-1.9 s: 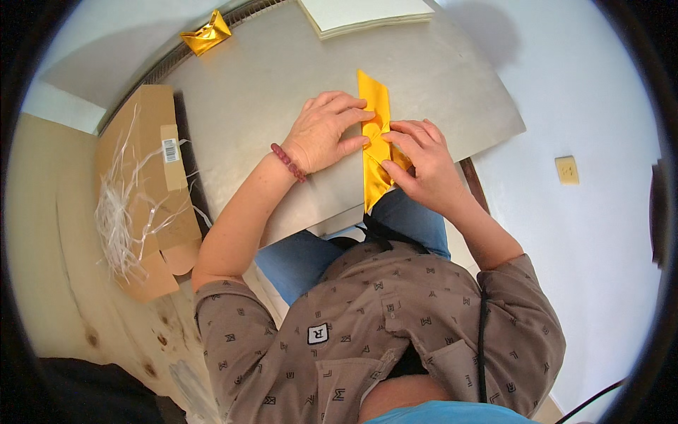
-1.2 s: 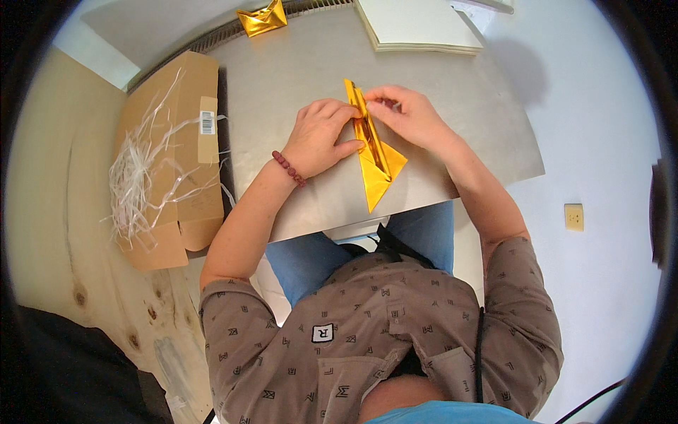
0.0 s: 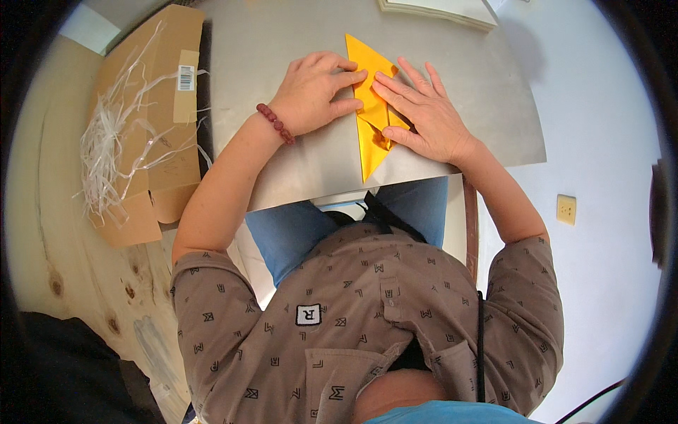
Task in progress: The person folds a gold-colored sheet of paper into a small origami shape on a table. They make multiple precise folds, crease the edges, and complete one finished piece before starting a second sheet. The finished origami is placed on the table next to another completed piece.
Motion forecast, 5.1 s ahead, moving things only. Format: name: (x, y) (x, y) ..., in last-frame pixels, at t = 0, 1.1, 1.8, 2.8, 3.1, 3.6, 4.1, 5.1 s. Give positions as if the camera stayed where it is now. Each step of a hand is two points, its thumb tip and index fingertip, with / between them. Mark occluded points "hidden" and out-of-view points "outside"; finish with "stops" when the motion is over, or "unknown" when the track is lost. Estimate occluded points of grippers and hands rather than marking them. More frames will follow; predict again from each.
folded gold foil paper: (371, 106) (372, 104) (370, 107) (373, 125) (374, 134) (374, 126) (374, 130) (377, 118)
left hand: (354, 101)/(361, 73) (353, 104)/(361, 76) (355, 101)/(370, 65) (361, 136)/(374, 86) (363, 158)/(381, 98) (349, 162)/(385, 97) (359, 156)/(378, 95) (359, 125)/(375, 97)
right hand: (381, 131)/(376, 83) (383, 93)/(376, 64) (386, 105)/(378, 83) (394, 179)/(393, 152) (392, 185)/(393, 164) (389, 163)/(398, 155) (393, 173)/(400, 165) (392, 163)/(407, 159)

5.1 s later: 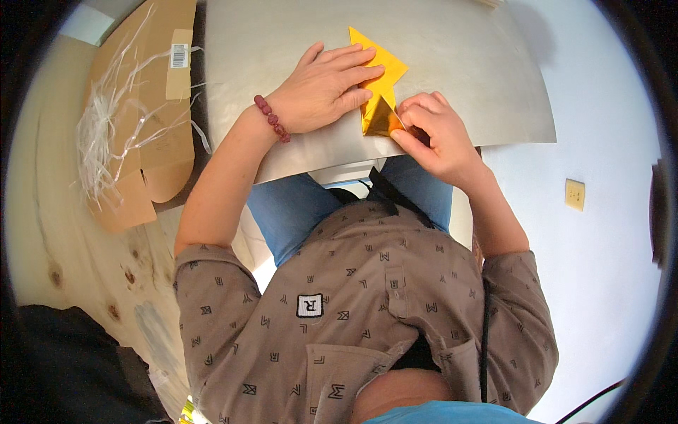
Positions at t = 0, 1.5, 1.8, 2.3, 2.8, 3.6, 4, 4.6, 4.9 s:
folded gold foil paper: (379, 89) (375, 107) (374, 107) (374, 105) (374, 104) (375, 102) stops
left hand: (361, 96)/(377, 68) (366, 137)/(377, 68) unknown
right hand: (396, 135)/(412, 131) (397, 133)/(372, 114) (395, 134)/(371, 115) (391, 137)/(370, 115) (391, 135)/(365, 109) (388, 141)/(366, 106) (385, 143)/(366, 106) stops

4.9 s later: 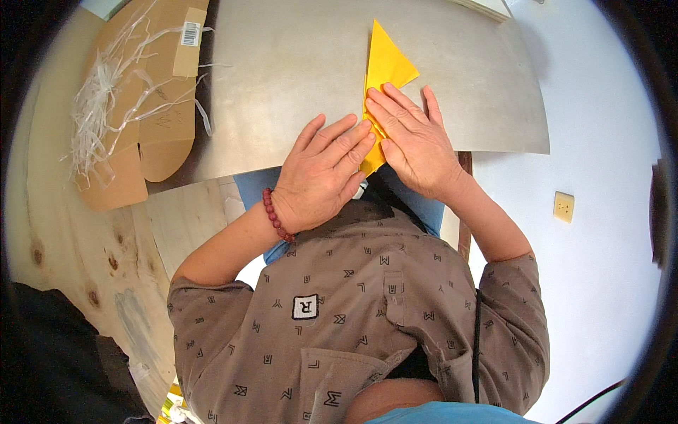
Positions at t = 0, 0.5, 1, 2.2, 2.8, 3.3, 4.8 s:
left hand: (357, 173)/(372, 136) (355, 172)/(374, 136) (357, 172)/(371, 137) (354, 176)/(375, 136) (355, 180)/(375, 140) (353, 176)/(375, 138) (355, 125)/(374, 71)
right hand: (385, 139)/(371, 102) (393, 147)/(376, 115) (399, 147)/(390, 121) (395, 147)/(379, 116) (390, 150)/(376, 113) (388, 148)/(375, 114) (396, 143)/(384, 117)

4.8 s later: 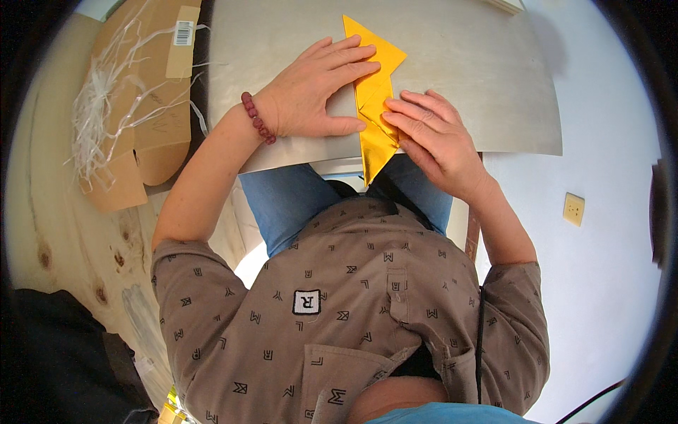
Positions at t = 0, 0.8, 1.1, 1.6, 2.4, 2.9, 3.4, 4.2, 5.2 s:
folded gold foil paper: (375, 101) (378, 97) (371, 96) (365, 94) (363, 94) (363, 91) (366, 92) (362, 89) (364, 98)
left hand: (357, 122)/(377, 65) (354, 151)/(366, 132) (353, 154)/(366, 133) (348, 152)/(364, 133) (348, 154)/(366, 132) (349, 152)/(366, 132) (348, 151)/(361, 121) (334, 117)/(352, 103) (348, 103)/(348, 80)
right hand: (401, 141)/(387, 114) (403, 124)/(394, 100) (377, 106)/(366, 95) (365, 106)/(357, 94) (363, 107)/(357, 99) (360, 105)/(359, 96) (376, 113)/(363, 100) (378, 113)/(364, 100) (375, 107)/(364, 86)

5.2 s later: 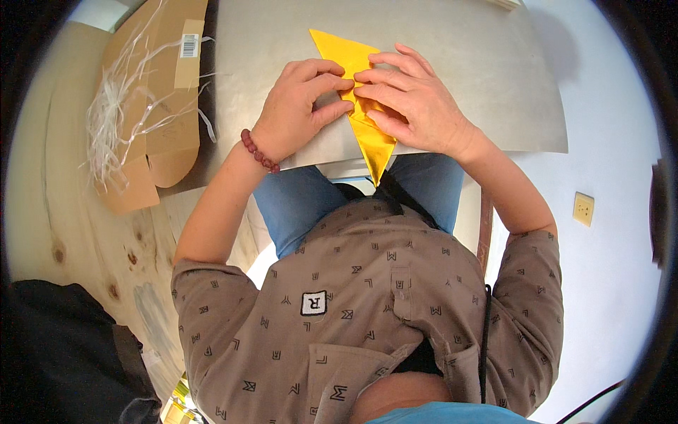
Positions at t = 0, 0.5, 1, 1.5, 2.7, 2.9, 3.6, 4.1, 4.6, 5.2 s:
folded gold foil paper: (362, 102) (364, 101) (367, 105) (377, 120) (376, 108) (377, 108) (385, 120) (353, 101) (351, 95) (348, 98)
left hand: (347, 108)/(346, 85) (348, 111)/(346, 84) (347, 117)/(349, 90) (346, 158)/(368, 145) (362, 148)/(355, 145) (366, 148)/(355, 141) (377, 162)/(375, 140) (367, 132)/(371, 123) (358, 118)/(371, 115) (351, 119)/(368, 119)
right hand: (373, 110)/(361, 90) (395, 131)/(382, 101) (418, 173)/(413, 159) (393, 180)/(390, 156) (394, 158)/(390, 146) (405, 161)/(405, 150) (401, 163)/(390, 154) (407, 151)/(394, 135) (407, 135)/(399, 130) (404, 132)/(396, 130)

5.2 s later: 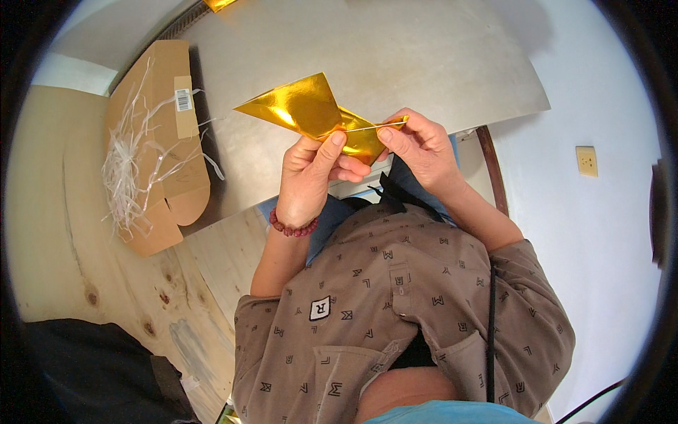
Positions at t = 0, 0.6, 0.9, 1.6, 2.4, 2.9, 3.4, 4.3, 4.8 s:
right hand: (381, 134)/(375, 134) (384, 134)/(380, 137) (386, 134)/(380, 136) (390, 137)/(385, 139) (395, 132)/(390, 141) (401, 133)/(391, 131) (400, 133)/(389, 130) (403, 131)/(393, 131) (392, 138)/(379, 133)

